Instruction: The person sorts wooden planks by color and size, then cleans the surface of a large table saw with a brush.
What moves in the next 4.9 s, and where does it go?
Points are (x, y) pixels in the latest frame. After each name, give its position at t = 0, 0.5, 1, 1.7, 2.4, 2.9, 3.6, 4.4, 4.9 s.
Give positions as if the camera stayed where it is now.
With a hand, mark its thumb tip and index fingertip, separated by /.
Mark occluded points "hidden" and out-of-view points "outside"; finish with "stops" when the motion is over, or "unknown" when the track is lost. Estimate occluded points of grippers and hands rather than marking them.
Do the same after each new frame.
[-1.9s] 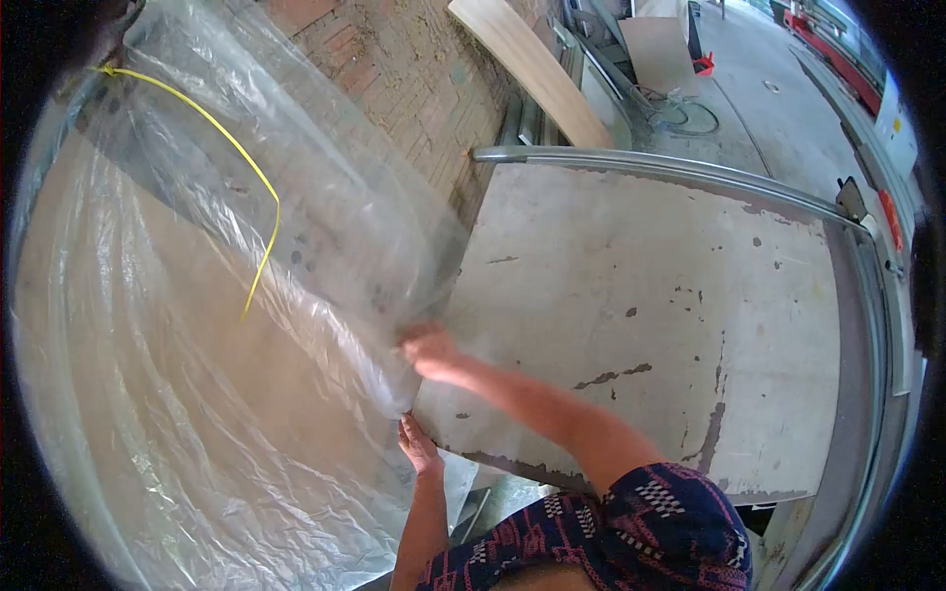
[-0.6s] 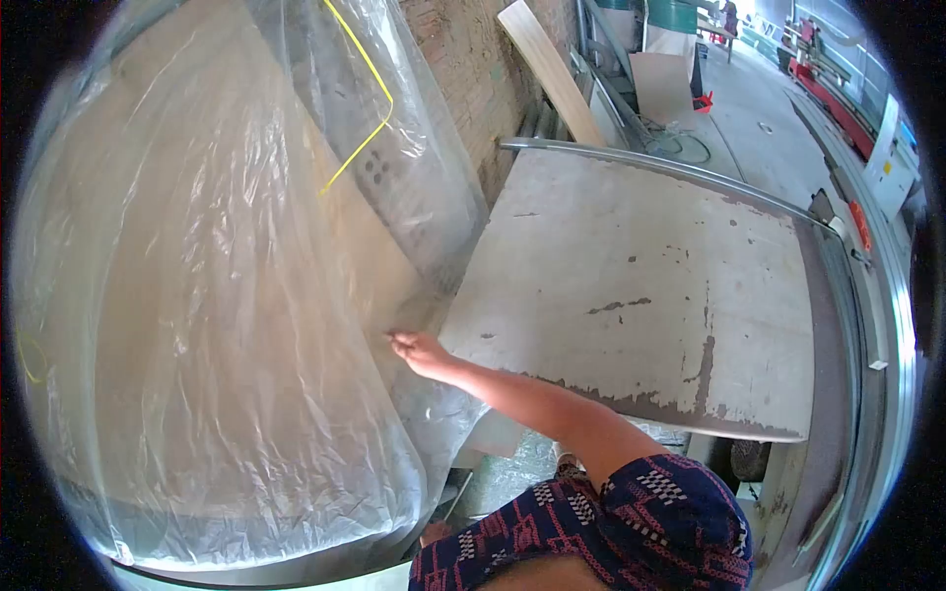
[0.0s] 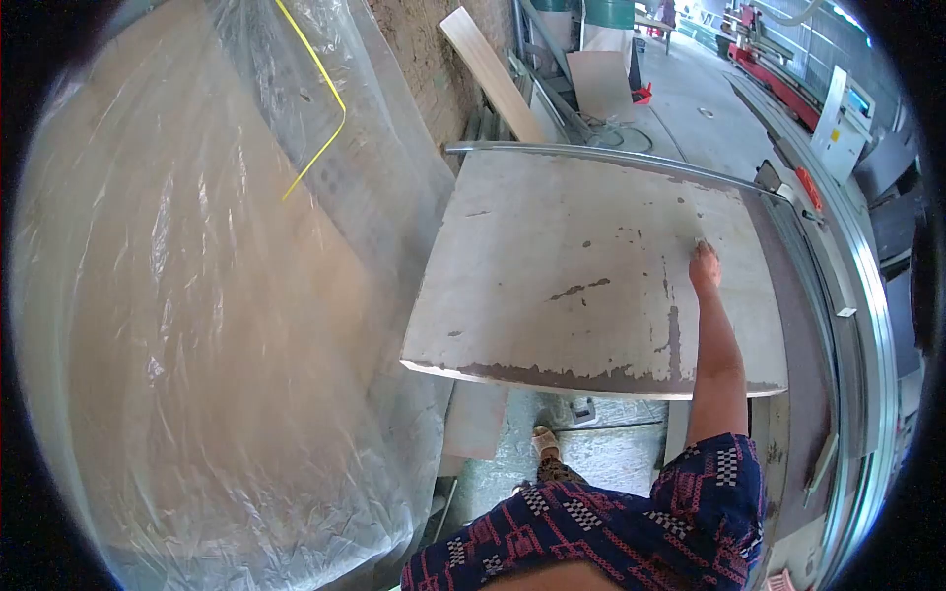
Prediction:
small brown corrugated cardboard piece: (698, 244) (435, 290) (606, 245) (377, 437) (618, 354) (622, 302) (481, 320) (694, 256) (365, 397)
left hand: (452, 475)/(456, 475) (447, 482)/(450, 483) (446, 488)/(449, 487) (448, 505)/(449, 500) (465, 498)/(463, 493) (468, 494)/(466, 490) (460, 497)/(457, 493) (451, 500)/(446, 497) (480, 477)/(472, 467)
right hand: (694, 254)/(696, 241) (429, 307)/(425, 302) (609, 258)/(604, 240) (386, 445)/(384, 440) (611, 369)/(610, 349) (626, 325)/(621, 300) (475, 346)/(468, 338) (685, 266)/(686, 252) (369, 404)/(363, 400)

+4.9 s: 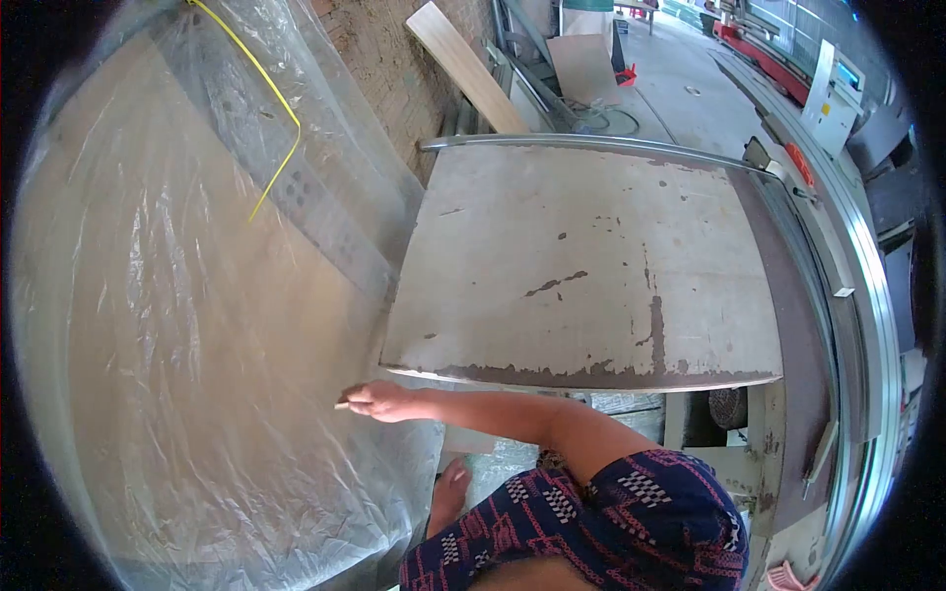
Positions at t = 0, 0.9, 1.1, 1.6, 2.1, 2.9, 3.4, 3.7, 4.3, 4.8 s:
small brown corrugated cardboard piece: (344, 403) (609, 187) (458, 211) (578, 139) (515, 147) (516, 142) (455, 165) (416, 163) (406, 241) (538, 156)
left hand: (467, 476)/(460, 465) (425, 333)/(383, 323) (423, 333)/(383, 321) (426, 333)/(387, 321) (426, 328)/(389, 316) (426, 333)/(391, 319) (427, 330)/(389, 317) (427, 331)/(388, 319) (409, 331)/(369, 325) (403, 436)/(405, 432)
right hand: (349, 411)/(344, 407) (607, 194)/(607, 188) (450, 225)/(445, 215) (577, 143)/(575, 136) (506, 157)/(508, 148) (519, 157)/(522, 145) (453, 181)/(450, 178) (422, 173)/(418, 170) (412, 259)/(402, 252) (544, 167)/(540, 161)

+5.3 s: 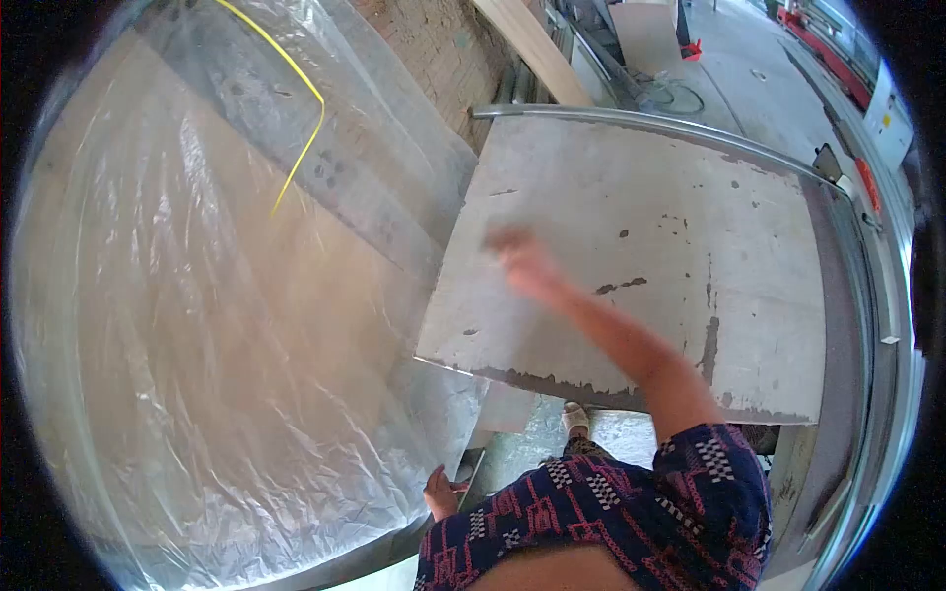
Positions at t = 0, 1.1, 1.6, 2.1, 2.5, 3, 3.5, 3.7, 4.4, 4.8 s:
small brown corrugated cardboard piece: (504, 239) (419, 410) (731, 280) (425, 433) (769, 344) (463, 420) (620, 349) (476, 429) (666, 411) (858, 399)
left hand: (444, 474)/(445, 468) (462, 507)/(441, 490) (465, 502)/(448, 485) (468, 501)/(452, 483) (469, 497)/(456, 479) (467, 502)/(455, 485) (471, 498)/(461, 483) (472, 497)/(463, 481) (510, 496)/(507, 471) (663, 470)/(678, 434)
right hand: (506, 259)/(494, 252) (439, 426)/(426, 416) (734, 308)/(739, 286) (450, 448)/(441, 438) (764, 375)/(774, 352) (482, 453)/(463, 433) (627, 383)/(627, 363) (502, 450)/(487, 438) (680, 463)/(680, 444) (852, 432)/(862, 416)

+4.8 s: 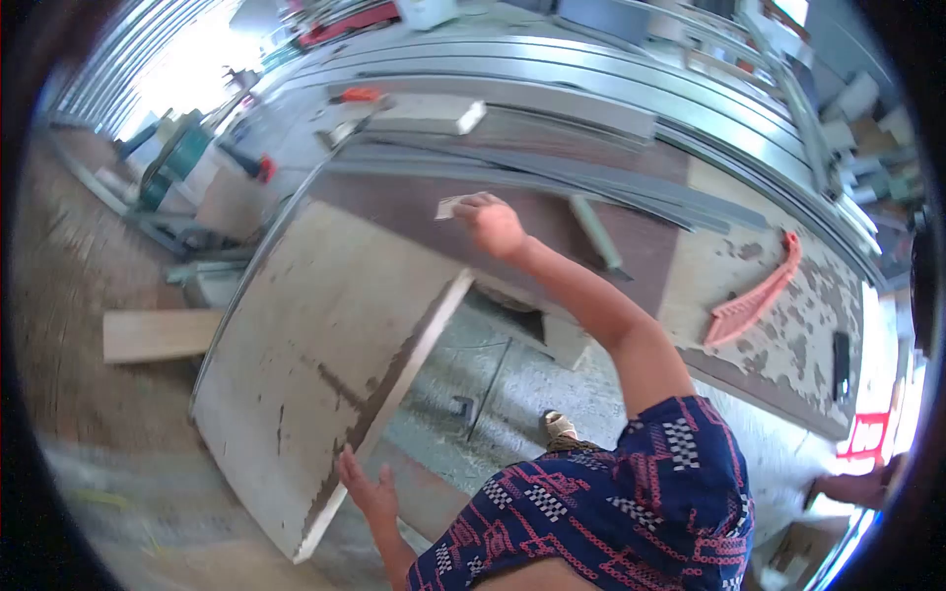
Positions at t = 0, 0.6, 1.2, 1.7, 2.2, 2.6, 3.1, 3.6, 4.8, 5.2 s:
small brown corrugated cardboard piece: (454, 207) (565, 311) (583, 386) (538, 308) (494, 253) stops
left hand: (383, 467)/(345, 451) (368, 409)/(334, 404) (381, 420)/(343, 408) (382, 423)/(342, 409) (383, 424)/(345, 410) (384, 421)/(343, 408) (387, 427)/(346, 410) (382, 427)/(343, 410) (706, 442)/(706, 410) (691, 450)/(680, 430)
right hand: (472, 224)/(457, 210) (591, 337)/(579, 332) (605, 385)/(599, 369) (558, 317)/(552, 302) (525, 253)/(527, 220) (544, 322)/(551, 329) (534, 418)/(554, 412) (638, 447)/(643, 448) (710, 527)/(718, 521) (730, 494)/(734, 490)

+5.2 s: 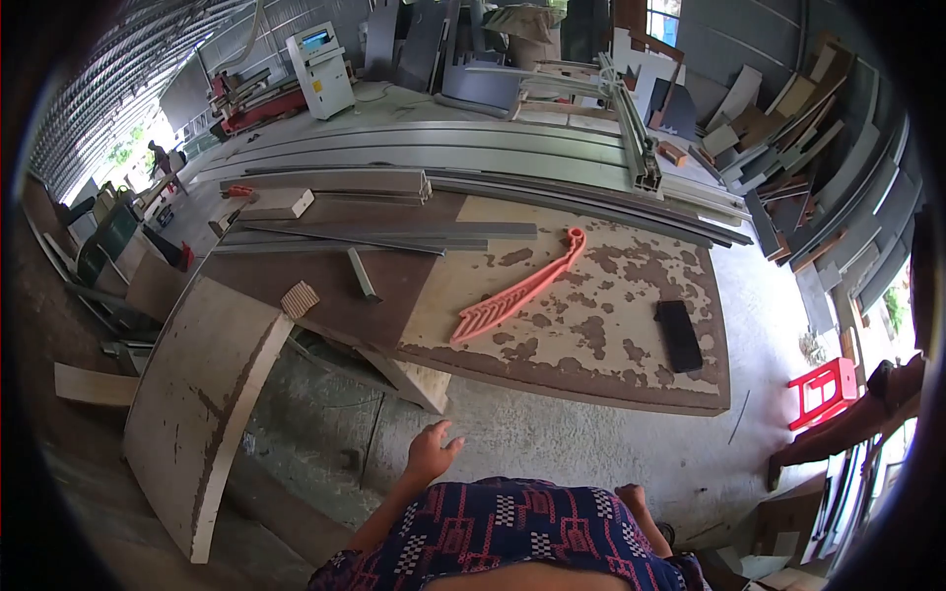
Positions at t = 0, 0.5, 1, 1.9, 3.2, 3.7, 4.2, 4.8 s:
left hand: (460, 440)/(447, 422) (509, 422)/(489, 378) (450, 408)/(445, 385) (472, 392)/(460, 374) (633, 319)/(624, 296) (626, 319)/(619, 306) (632, 316)/(623, 302) (710, 350)/(693, 350)
right hand: (610, 500)/(616, 495) (492, 441)/(482, 426) (453, 393)/(444, 340) (606, 555)/(606, 551) (711, 449)/(710, 448) (757, 368)/(757, 360) (739, 246)/(738, 221) (719, 231)/(714, 222)

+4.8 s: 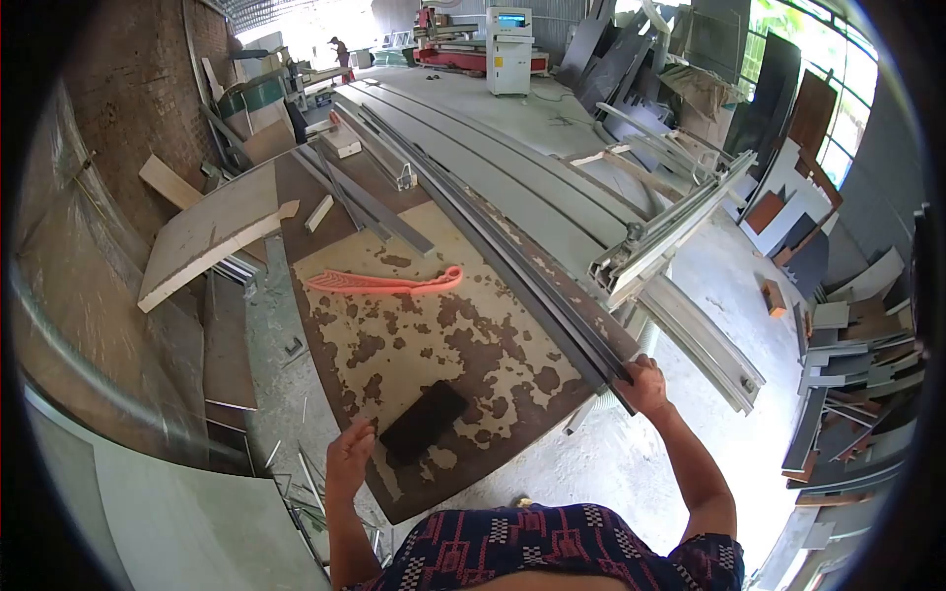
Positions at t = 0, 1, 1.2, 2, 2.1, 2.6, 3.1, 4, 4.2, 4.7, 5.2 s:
long thin dark gray strip: (498, 266) (502, 246) (514, 228) (425, 152) (420, 171) (563, 199) (607, 284) (560, 333) (554, 335) (548, 336) (535, 327)
left hand: (371, 438)/(368, 422) (562, 292)/(556, 293) (574, 285)/(565, 283) (431, 275)/(428, 250) (407, 324)/(408, 284) (406, 504)/(410, 459) (378, 504)/(377, 470) (347, 507)/(347, 477) (348, 508)/(347, 477) (339, 496)/(339, 468) (330, 475)/(330, 448)
right hand: (618, 384)/(624, 368) (611, 439)/(616, 433) (612, 443)/(617, 436) (539, 346)/(533, 323) (541, 294)/(536, 274) (608, 169)/(603, 185) (613, 269)/(610, 278) (585, 302)/(581, 311) (582, 303)/(577, 312) (578, 309)/(586, 320) (565, 307)/(596, 295)

